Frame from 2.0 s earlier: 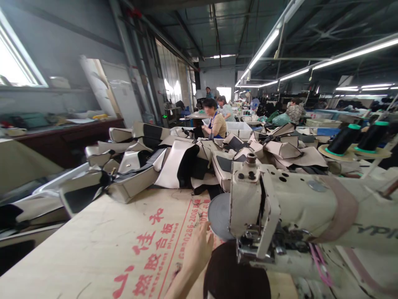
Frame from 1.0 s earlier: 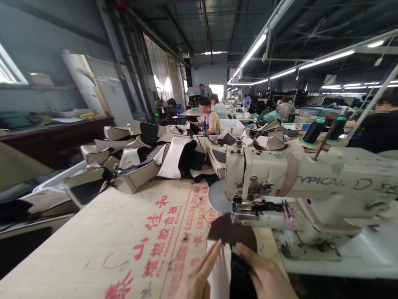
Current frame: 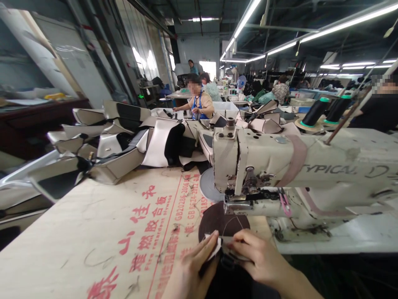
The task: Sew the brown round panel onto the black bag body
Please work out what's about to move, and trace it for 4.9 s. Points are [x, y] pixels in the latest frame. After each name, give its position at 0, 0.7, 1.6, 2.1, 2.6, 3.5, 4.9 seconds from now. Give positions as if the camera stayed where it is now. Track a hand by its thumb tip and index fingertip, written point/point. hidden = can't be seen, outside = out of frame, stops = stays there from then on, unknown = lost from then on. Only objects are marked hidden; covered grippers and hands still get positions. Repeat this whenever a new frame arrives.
black and beige bag body: [229, 276] [229, 265] [229, 264] [225, 264] [230, 267] [234, 279] [226, 276]
left hand: [214, 261]/[222, 236] [214, 267]/[227, 254] [218, 265]/[233, 258] [217, 265]/[228, 262] [217, 260]/[223, 262] [221, 251]/[228, 248] [198, 226]/[201, 218]
right hand: [239, 258]/[229, 254] [243, 259]/[230, 255] [243, 261]/[232, 258] [230, 262]/[237, 263] [227, 250]/[234, 253] [245, 254]/[234, 249] [239, 243]/[235, 249]

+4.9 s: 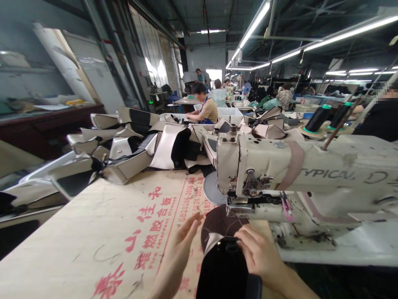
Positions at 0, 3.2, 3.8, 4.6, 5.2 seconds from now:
black and beige bag body: [226, 271] [192, 230] [188, 233] [187, 231] [190, 233]
left hand: [202, 222]/[205, 216] [225, 199]/[221, 197] [223, 198]/[218, 198] stops
right hand: [240, 242]/[236, 247] [230, 207]/[223, 209] [229, 207]/[224, 209] [269, 216]/[264, 209] [342, 241]/[346, 224]

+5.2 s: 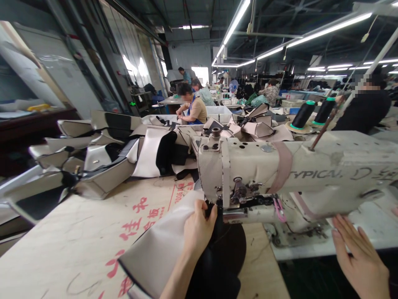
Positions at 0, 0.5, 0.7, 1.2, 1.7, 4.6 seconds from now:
black and beige bag body: [177, 256] [178, 257] [178, 253] [181, 249] [179, 249] outside
left hand: [213, 209]/[207, 210] [214, 210]/[207, 213] [214, 207]/[208, 209] [211, 203]/[208, 199] [212, 203]/[208, 204] [140, 296]/[158, 282]
right hand: [334, 240]/[337, 223] [348, 226]/[349, 210] [343, 224]/[347, 209] [340, 225]/[348, 208] [333, 226]/[346, 208] [193, 276]/[189, 271]

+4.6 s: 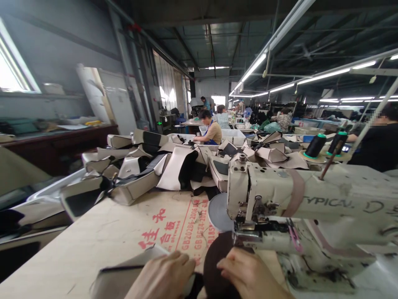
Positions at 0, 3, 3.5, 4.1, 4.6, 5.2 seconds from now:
black and beige bag body: [146, 278] hidden hidden outside outside outside
left hand: [180, 277]/[192, 271] [228, 244]/[229, 233] [224, 208]/[225, 205] outside/[225, 274] outside outside

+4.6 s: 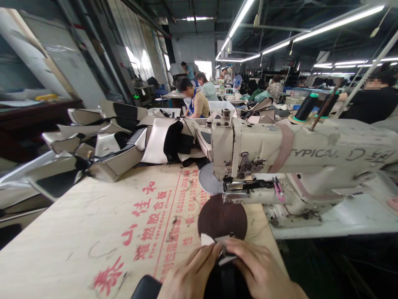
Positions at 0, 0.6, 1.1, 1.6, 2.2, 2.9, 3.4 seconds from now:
left hand: [201, 273]/[224, 247] [237, 275]/[232, 281] [229, 249]/[226, 264] [227, 246]/[221, 261] [211, 275]/[227, 251] [214, 257]/[223, 254] [215, 244]/[221, 250]
right hand: [241, 263]/[225, 251] [255, 273]/[232, 263] [243, 262]/[238, 262] [239, 256]/[231, 261] [237, 250]/[231, 255] [233, 248]/[224, 250] [229, 243]/[228, 254]

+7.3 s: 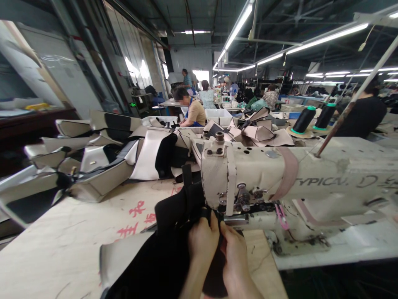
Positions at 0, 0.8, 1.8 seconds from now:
right hand: [222, 224]/[218, 227] [301, 237]/[299, 226] [351, 250]/[350, 232]

